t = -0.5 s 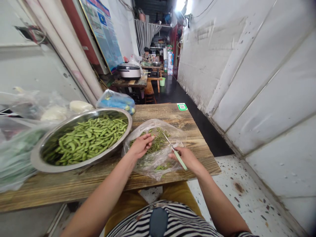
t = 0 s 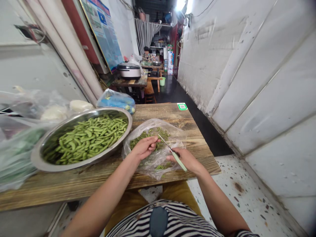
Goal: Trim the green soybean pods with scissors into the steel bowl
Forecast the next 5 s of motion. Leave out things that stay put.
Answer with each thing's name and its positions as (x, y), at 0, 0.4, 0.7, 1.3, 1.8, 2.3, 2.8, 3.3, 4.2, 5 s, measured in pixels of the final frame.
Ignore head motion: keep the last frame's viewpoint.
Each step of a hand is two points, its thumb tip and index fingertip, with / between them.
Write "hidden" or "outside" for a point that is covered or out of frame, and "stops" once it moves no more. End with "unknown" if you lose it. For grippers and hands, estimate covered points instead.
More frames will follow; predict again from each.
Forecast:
left hand: (159, 139)/(159, 139) (160, 140)/(159, 139) (160, 140)/(159, 140) (98, 130)/(97, 123) (151, 136)/(150, 138) (158, 137)/(157, 136) (162, 139)/(160, 138) (161, 135)/(159, 134) (160, 136)/(156, 136) (156, 140)/(155, 139)

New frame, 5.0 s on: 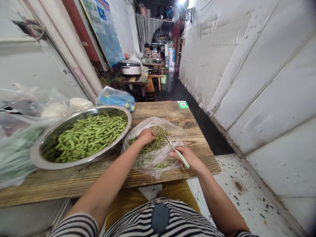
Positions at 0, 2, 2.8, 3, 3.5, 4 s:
left hand: (156, 139)/(155, 137) (151, 134)/(149, 132) (160, 136)/(157, 136) (160, 136)/(157, 136) (162, 140)/(159, 140) (161, 133)/(158, 134)

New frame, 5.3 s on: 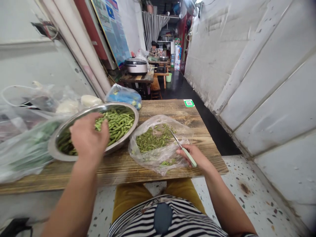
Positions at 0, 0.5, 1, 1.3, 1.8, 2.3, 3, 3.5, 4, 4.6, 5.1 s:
scissors with pale green handles: (183, 148) (184, 148) (178, 150) (176, 150) (177, 150) (177, 150) (181, 149) (180, 152) (181, 152) (178, 149) (176, 149)
left hand: (112, 123)/(108, 117) (163, 139)/(164, 140) (165, 138)/(163, 137) (166, 139)/(164, 138) (159, 133)/(158, 133) (163, 134)/(159, 137) (106, 123)/(102, 116) (155, 144)/(159, 144) (162, 148)/(161, 148) (162, 137)/(160, 136) (163, 136)/(160, 141)

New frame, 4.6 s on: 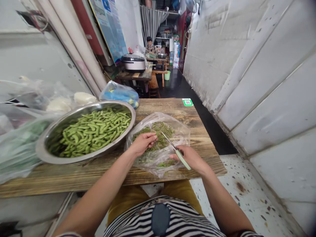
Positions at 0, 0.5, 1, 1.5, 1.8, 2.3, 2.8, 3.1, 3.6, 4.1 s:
scissors with pale green handles: (176, 151) (174, 151) (176, 150) (175, 152) (175, 151) (174, 154) (183, 161) (183, 163) (182, 147) (177, 157)
left hand: (160, 138)/(158, 137) (161, 138)/(158, 142) (161, 135)/(159, 134) (160, 134)/(157, 135) (160, 138)/(159, 139) (159, 142)/(159, 146) (102, 128)/(95, 118) (154, 157)/(157, 150) (149, 131)/(149, 135) (140, 175)/(144, 183)
right hand: (170, 155)/(176, 157) (167, 156)/(174, 158) (169, 154)/(176, 157) (169, 157)/(175, 158) (168, 156)/(173, 154) (167, 158)/(175, 160) (178, 166)/(185, 164) (179, 167)/(187, 165) (178, 149)/(184, 148) (174, 163)/(176, 155)

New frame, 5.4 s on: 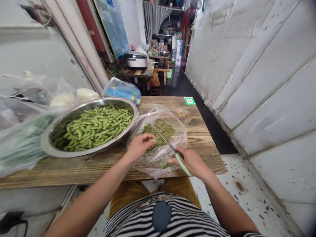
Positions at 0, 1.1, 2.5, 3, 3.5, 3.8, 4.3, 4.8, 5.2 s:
scissors with pale green handles: (176, 153) (174, 154) (199, 140) (194, 137) (185, 154) (173, 159) (175, 155) stops
left hand: (158, 140)/(155, 139) (158, 138)/(156, 139) (103, 123)/(97, 118) (134, 146)/(130, 136) (139, 151)/(139, 155) (149, 146)/(150, 147) (158, 141)/(158, 143) (161, 141)/(157, 140) (161, 140)/(160, 144)
right hand: (170, 159)/(175, 157) (167, 160)/(172, 159) (192, 142)/(195, 137) (196, 140)/(196, 135) (178, 160)/(179, 152) (168, 167)/(169, 158) (170, 161)/(171, 157) (167, 161)/(170, 161) (171, 161)/(172, 154)

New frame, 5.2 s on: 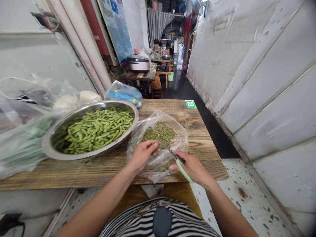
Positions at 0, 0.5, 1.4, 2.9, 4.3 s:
left hand: (162, 144)/(160, 147) (162, 150)/(161, 154) (152, 142)/(154, 142) (161, 140)/(159, 139) (162, 139)/(159, 136)
right hand: (171, 165)/(172, 158) (171, 163)/(175, 164) (174, 162)/(178, 162) (169, 158)/(174, 156) (168, 159)/(172, 157)

